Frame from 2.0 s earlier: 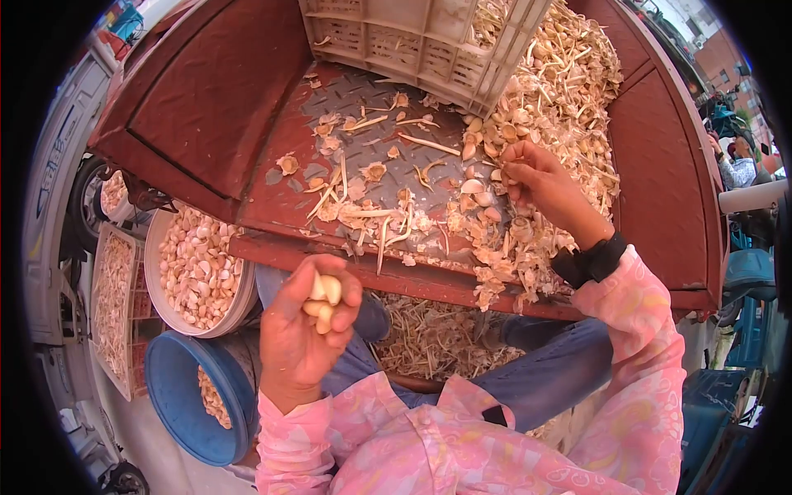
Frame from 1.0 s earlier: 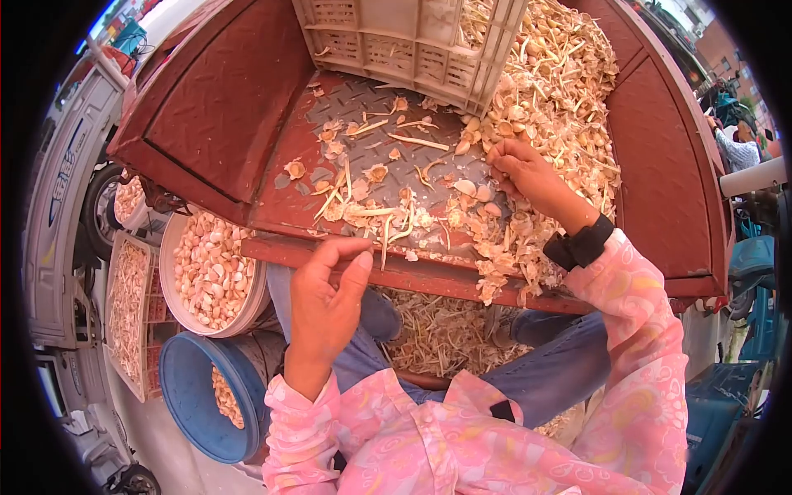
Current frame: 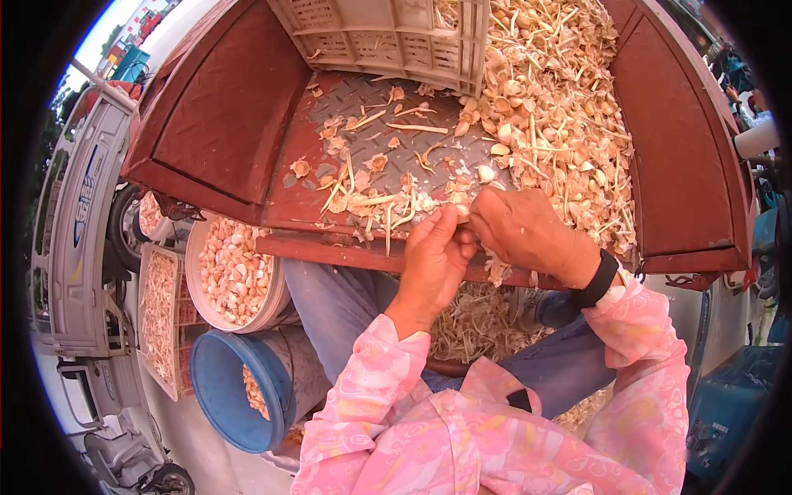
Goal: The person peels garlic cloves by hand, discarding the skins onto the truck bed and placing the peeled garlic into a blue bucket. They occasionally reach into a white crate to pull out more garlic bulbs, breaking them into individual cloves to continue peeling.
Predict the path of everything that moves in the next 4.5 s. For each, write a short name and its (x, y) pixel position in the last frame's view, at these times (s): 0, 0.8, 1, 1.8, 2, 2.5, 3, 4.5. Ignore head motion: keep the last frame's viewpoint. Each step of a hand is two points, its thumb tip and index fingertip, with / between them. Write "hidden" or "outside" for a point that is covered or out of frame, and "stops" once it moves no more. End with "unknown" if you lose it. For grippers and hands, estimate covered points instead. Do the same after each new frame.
pale garlic clove: (462, 213) (315, 232) (221, 262) hidden hidden hidden hidden hidden
white garlic clove: (486, 173) hidden hidden (474, 214) (482, 222) (536, 376) hidden hidden
left hand: (444, 208)/(462, 206) (292, 211)/(306, 210) (201, 250)/(215, 240) (464, 207)/(469, 210) (474, 215)/(477, 215) (538, 363)/(565, 374) outside (477, 137)/(471, 118)
right hand: (470, 225)/(489, 216) (487, 173)/(495, 159) (481, 179)/(484, 166) (488, 227)/(497, 215) (488, 229)/(500, 220) (518, 182)/(512, 172) (502, 188)/(504, 178) (694, 377)/(700, 362)

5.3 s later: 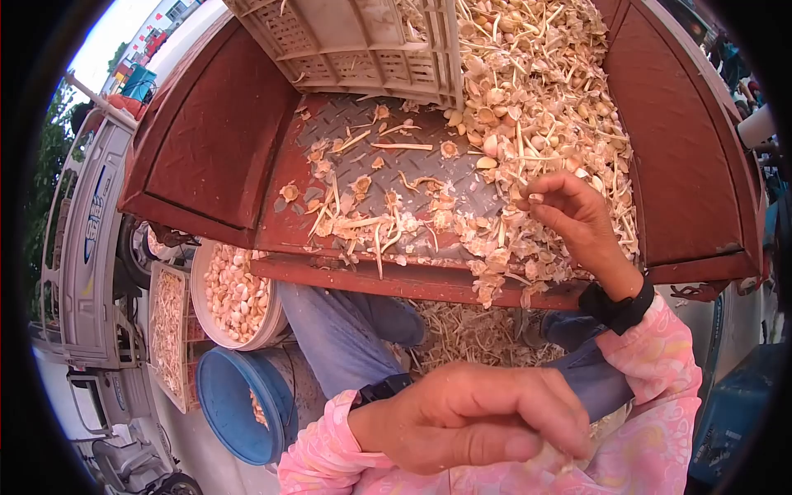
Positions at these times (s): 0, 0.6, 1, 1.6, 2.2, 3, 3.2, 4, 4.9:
pale garlic clove: (546, 455) hidden hidden (470, 265) hidden hidden hidden hidden hidden
left hand: (524, 453)/(568, 435) outside outside (448, 240)/(472, 235) (214, 270)/(217, 262) (457, 258)/(465, 252) (452, 262)/(459, 254) (454, 249)/(463, 245) (434, 230)/(444, 219)
right hand: (536, 208)/(532, 191) (515, 201)/(512, 185) (516, 210)/(513, 196) (489, 252)/(486, 234) (484, 162)/(481, 160) (469, 218)/(469, 207) (442, 157)/(425, 142) (469, 148)/(466, 141) (468, 240)/(469, 231)

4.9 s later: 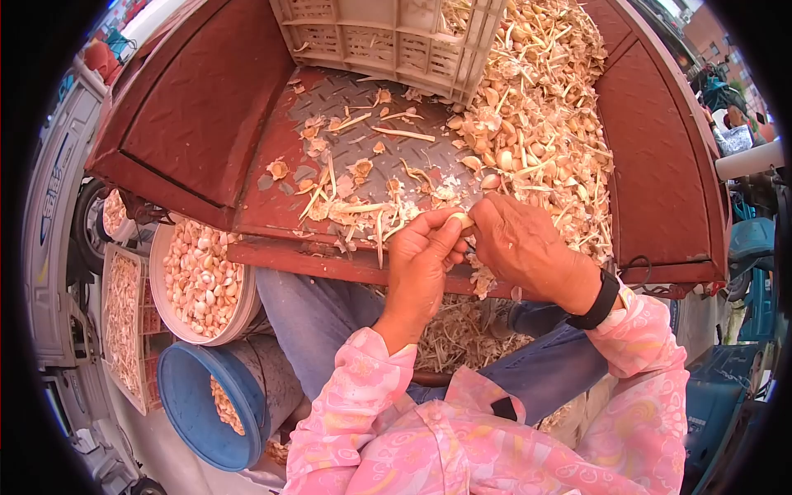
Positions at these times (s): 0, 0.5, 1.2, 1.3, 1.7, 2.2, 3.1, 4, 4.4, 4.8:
yellowish garlic clove: (462, 220) (434, 240) (429, 242) (412, 245) (326, 258) hidden hidden hidden hidden hidden
pinkish garlic clove: (490, 182) (478, 200) (461, 224) (465, 227) (333, 224) (196, 290) hidden hidden hidden hidden
handful of yellow peeled garlic cloves: hidden hidden hidden hidden hidden hidden (426, 242) (427, 221) (411, 220) (409, 216)
left hand: (455, 221)/(461, 212) (430, 210)/(438, 207) (461, 232)/(462, 214) (456, 235)/(466, 219) (309, 219)/(339, 193) (181, 274)/(181, 260) (439, 217)/(446, 196) (418, 189)/(440, 179) (402, 189)/(417, 187) (393, 187)/(410, 186)
right hand: (484, 234)/(487, 225) (481, 165)/(481, 156) (479, 219)/(479, 208) (483, 201)/(483, 208) (509, 147)/(507, 144) (503, 153)/(498, 141) (495, 140)/(482, 121) (480, 129)/(468, 115) (480, 151)/(467, 145) (476, 149)/(465, 143)

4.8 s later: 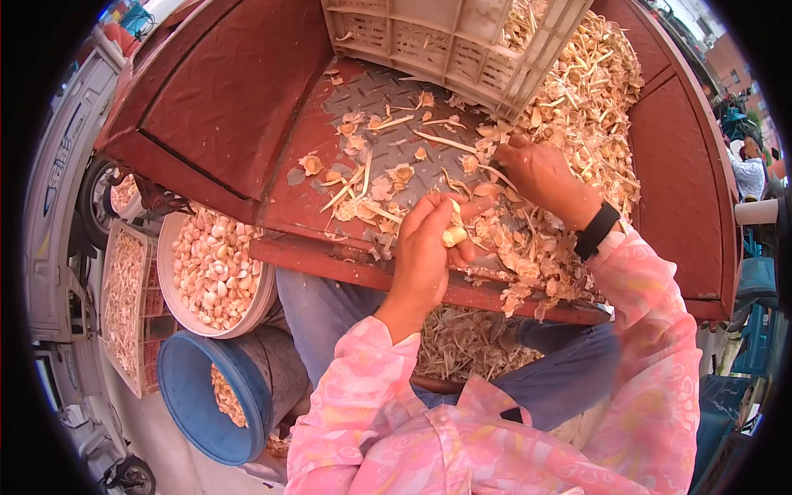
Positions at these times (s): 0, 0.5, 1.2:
left hand: (442, 202)/(458, 201) (458, 196)/(482, 190) (452, 213)/(466, 205)
right hand: (517, 168)/(507, 160) (494, 218)/(492, 201) (508, 148)/(489, 126)

